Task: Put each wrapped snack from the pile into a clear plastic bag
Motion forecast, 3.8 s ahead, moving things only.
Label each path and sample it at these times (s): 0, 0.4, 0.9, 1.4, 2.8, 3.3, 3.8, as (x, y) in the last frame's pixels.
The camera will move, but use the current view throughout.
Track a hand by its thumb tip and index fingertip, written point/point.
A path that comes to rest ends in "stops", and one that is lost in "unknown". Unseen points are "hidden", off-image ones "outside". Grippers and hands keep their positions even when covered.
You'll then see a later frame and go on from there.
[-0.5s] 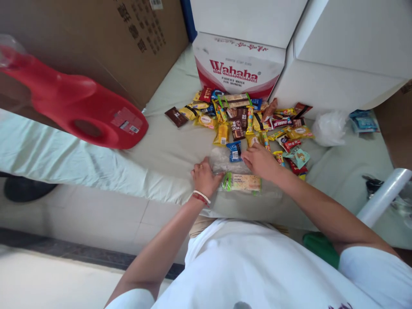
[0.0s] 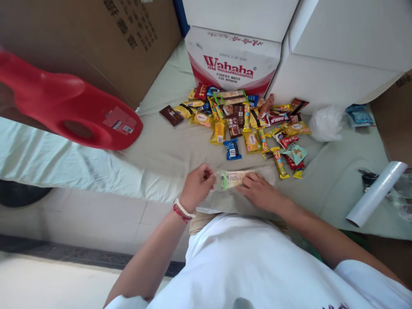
clear plastic bag: (237, 179) (242, 178) (229, 174) (230, 176) hidden (365, 117) (365, 117)
green-edged wafer packet: (236, 181) (240, 179) (228, 174) (230, 176) hidden hidden hidden
green-edged wafer packet: (236, 179) (240, 178) (230, 174) (231, 175) hidden (365, 117) (365, 117)
left hand: (216, 174)/(215, 176) (240, 183)/(246, 177) (231, 183)/(237, 178) (226, 168)/(223, 166) (210, 186)/(209, 186) (211, 187)/(212, 187) (213, 187)/(214, 187)
right hand: (245, 192)/(236, 190) (265, 177)/(265, 172) (237, 171)/(237, 172) (241, 171)/(238, 171) unknown

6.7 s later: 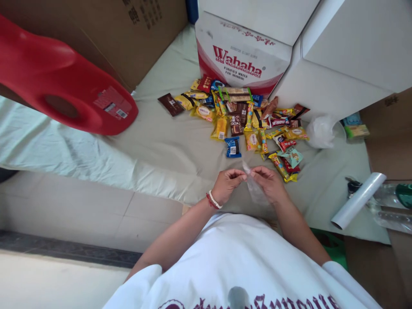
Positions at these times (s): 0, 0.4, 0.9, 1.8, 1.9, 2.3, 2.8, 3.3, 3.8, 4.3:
clear plastic bag: (254, 183) (255, 180) (250, 179) (250, 179) (246, 181) (244, 179) (245, 183) (245, 183) (245, 188) (248, 186)
left hand: (248, 174)/(245, 178) (251, 172)/(248, 177) (234, 172)/(230, 176) (234, 174)/(232, 178) (231, 174)/(226, 177) (230, 179)/(224, 182) (247, 160)/(244, 166) (249, 162)/(243, 165) (258, 172)/(252, 174) (254, 169)/(249, 168)
right hand: (251, 173)/(251, 174) (252, 174)/(253, 174) (271, 173)/(272, 176) (246, 187)/(246, 189) (254, 182)/(254, 183) (266, 164)/(256, 172) (254, 176)/(244, 167) (255, 185)/(244, 179) (255, 186)/(247, 182) (253, 176)/(249, 177)

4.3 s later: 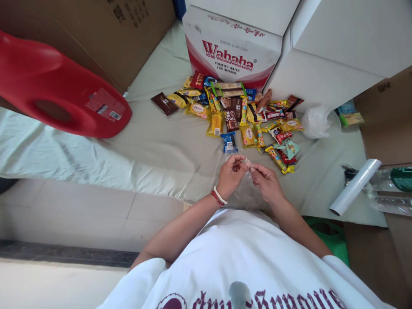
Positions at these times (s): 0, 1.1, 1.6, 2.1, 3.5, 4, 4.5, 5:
clear plastic bag: (246, 180) (229, 173) (218, 178) (224, 180) (224, 180) (224, 180) (224, 180) (219, 181)
brown cocoa snack packet: (231, 120) (231, 120) (231, 120) (231, 120) (238, 104) (233, 104) (215, 170) (217, 171)
brown cocoa snack packet: (236, 107) (236, 107) (236, 107) (236, 107) (236, 107) (234, 106) (216, 171) (218, 172)
left hand: (250, 162)/(245, 162) (206, 169)/(201, 174) (186, 170)/(180, 170) (220, 174)/(218, 158) (206, 170)/(204, 155) (206, 170)/(204, 155) (197, 176)/(196, 160) (189, 181)/(193, 184)
right hand: (249, 169)/(246, 171) (237, 141)/(244, 147) (243, 157)/(247, 156) (245, 164)/(240, 155) (232, 114)/(239, 116) (232, 116)/(243, 106) (224, 179)/(219, 163) (247, 185)/(246, 190)

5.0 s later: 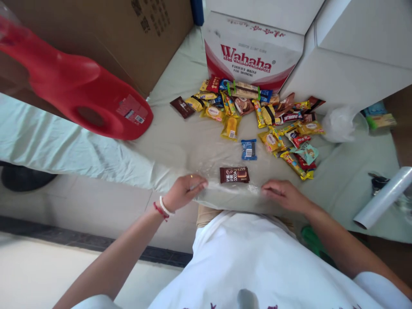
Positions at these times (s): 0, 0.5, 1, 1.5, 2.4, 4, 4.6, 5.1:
clear plastic bag: (233, 183) (230, 168) (229, 167) (222, 171) (235, 173) (364, 123) hidden hidden
brown cocoa snack packet: (234, 175) (234, 175) (234, 175) (234, 175) (232, 173) (367, 121) hidden hidden
brown cocoa snack packet: (234, 176) (234, 176) (234, 176) (234, 176) (232, 173) (367, 121) hidden hidden
clear plastic bag: hidden hidden hidden hidden hidden hidden (354, 119) (315, 161)
left hand: (206, 183)/(209, 186) (209, 162)/(200, 150) (206, 161)/(201, 152) (202, 163)/(203, 161) (235, 183)/(237, 170) (222, 184)/(226, 181) (223, 184)/(226, 181) (240, 183)/(243, 182)
right hand: (264, 190)/(262, 194) (236, 144)/(232, 136) (234, 150)/(233, 145) (237, 171)/(230, 171) (258, 168)/(256, 166) (368, 118)/(368, 118) (372, 109)/(364, 118) (332, 158)/(327, 166)

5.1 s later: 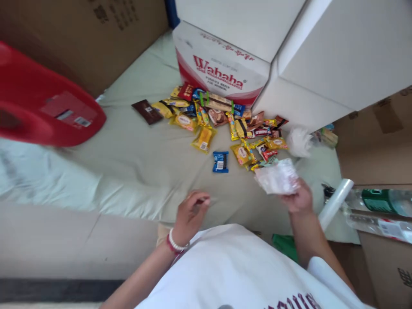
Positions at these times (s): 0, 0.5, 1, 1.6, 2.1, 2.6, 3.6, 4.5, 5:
clear plastic bag: (278, 178) (229, 189) (219, 194) (214, 197) (222, 193) (233, 192) (234, 197) (237, 199) (226, 210)
left hand: (206, 201)/(210, 200) (206, 186)/(205, 191) (217, 194)/(206, 201) (205, 191)/(198, 205) (210, 207)/(201, 213) (237, 198)/(231, 201) (238, 204)/(234, 208) (231, 207)/(228, 208) (212, 208)/(210, 210)
right hand: (290, 176)/(288, 182) (238, 193)/(236, 197) (237, 198)/(235, 197) (214, 213)/(217, 201) (243, 189)/(244, 187) (252, 202)/(252, 200) (248, 207)/(244, 205) (251, 199)/(249, 196) (241, 201)/(240, 200)

